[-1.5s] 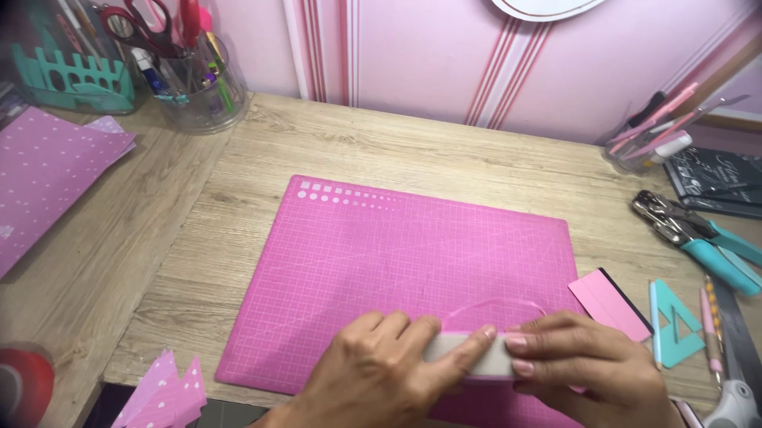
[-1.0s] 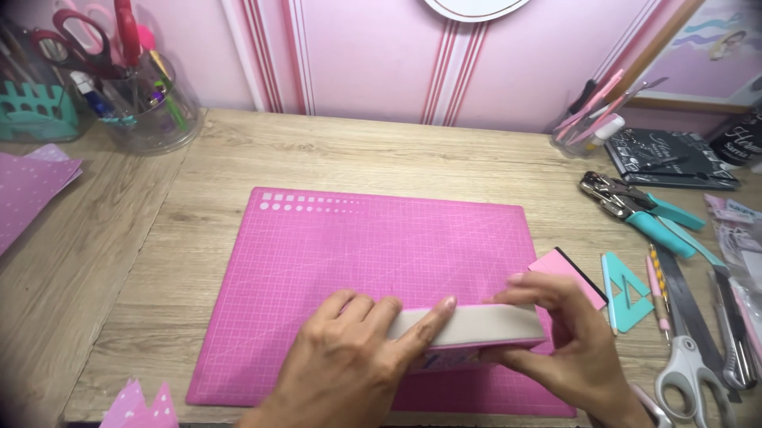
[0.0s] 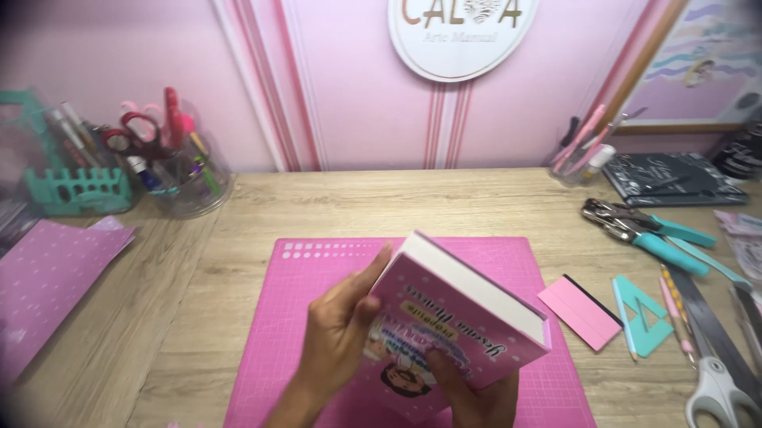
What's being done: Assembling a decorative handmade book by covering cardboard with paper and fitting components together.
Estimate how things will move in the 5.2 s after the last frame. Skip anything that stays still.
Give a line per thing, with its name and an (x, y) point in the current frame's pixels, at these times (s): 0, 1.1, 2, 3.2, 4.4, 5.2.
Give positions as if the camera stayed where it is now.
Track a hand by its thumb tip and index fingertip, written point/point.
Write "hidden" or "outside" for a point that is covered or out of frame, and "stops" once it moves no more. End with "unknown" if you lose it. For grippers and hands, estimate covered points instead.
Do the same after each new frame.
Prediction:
pink illustrated hard book cover: (438, 339) (412, 321) (415, 316) (413, 274) (431, 285) (433, 296)
page block with pink floral endpaper: (474, 289) (448, 258) (407, 280) hidden hidden hidden
left hand: (370, 303)/(381, 254) (436, 286)/(458, 239) (359, 312)/(364, 279) (385, 247)/(361, 223) (410, 271)/(381, 230) (419, 292)/(382, 247)
right hand: (430, 357)/(470, 325) (465, 301)/(469, 219) (480, 306)/(461, 266) (418, 274)/(449, 217) (507, 238)/(461, 242) (497, 240)/(437, 249)

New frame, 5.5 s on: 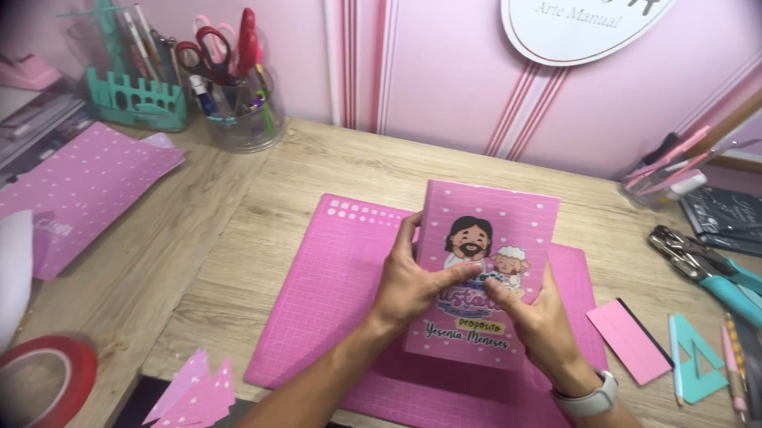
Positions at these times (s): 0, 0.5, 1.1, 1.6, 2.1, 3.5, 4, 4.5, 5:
pink illustrated hard book cover: (480, 273) (506, 275) (500, 280) (530, 292) (522, 290) (480, 395) outside outside outside
page block with pink floral endpaper: hidden (517, 185) (507, 189) (543, 254) (538, 256) (510, 259) stops
left hand: (477, 269)/(435, 217) (461, 257)/(446, 231) (461, 261)/(447, 214) (469, 302)/(473, 253) (471, 301)/(475, 247) (565, 373)/(498, 358) (481, 415)/(417, 416) (469, 413)/(409, 424) (434, 395)/(383, 421)
right hand: (489, 285)/(544, 247) (519, 284)/(519, 248) (511, 287)/(511, 250) (522, 313)/(529, 290) (515, 308)/(521, 294) (715, 317)/(640, 241) outside (547, 427)/outside (580, 424)/outside

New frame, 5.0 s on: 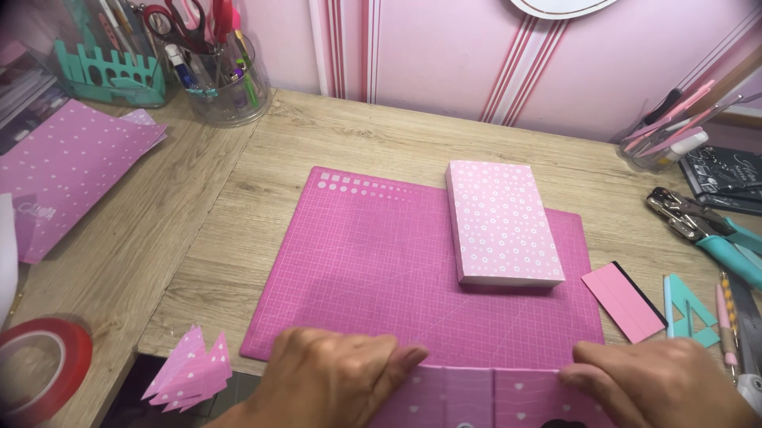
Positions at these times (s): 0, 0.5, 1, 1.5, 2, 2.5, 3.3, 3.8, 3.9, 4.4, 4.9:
pink illustrated hard book cover: (468, 399) (467, 401) (480, 390) (487, 387) (467, 395) outside outside outside outside (429, 287) (456, 241)
left hand: (420, 350)/(371, 377) (412, 357)/(364, 380) (353, 328)/(355, 332) outside/(356, 394) (355, 399)/(283, 399) (427, 415)/(397, 392) outside outside outside/(370, 419) (344, 236)/(301, 259) (364, 253)/(354, 211)
right hand: (568, 375)/(589, 383) (571, 370)/(595, 389) (574, 353)/(579, 372) (575, 382)/(549, 345) (681, 420)/(598, 340) outside outside outside outside (560, 318)/(551, 274) (565, 233)/(520, 199)

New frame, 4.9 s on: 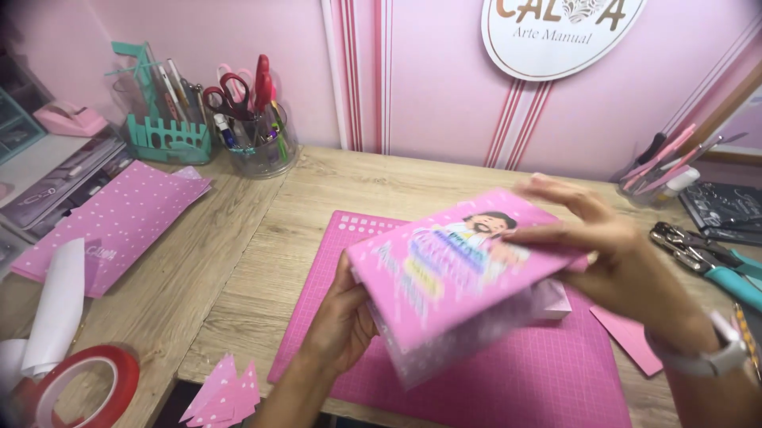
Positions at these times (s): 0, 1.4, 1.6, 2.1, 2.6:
pink illustrated hard book cover: (462, 271) (456, 318) (454, 316) (448, 320) (410, 299)
left hand: (383, 285)/(373, 248) (417, 341)/(407, 302) (400, 343)/(402, 313) (417, 352)/(408, 325) (402, 320)/(356, 278)
right hand: (549, 259)/(512, 233) (577, 244)/(564, 276) (576, 294)/(583, 283) (562, 317)/(535, 308) (479, 309)/(486, 303)

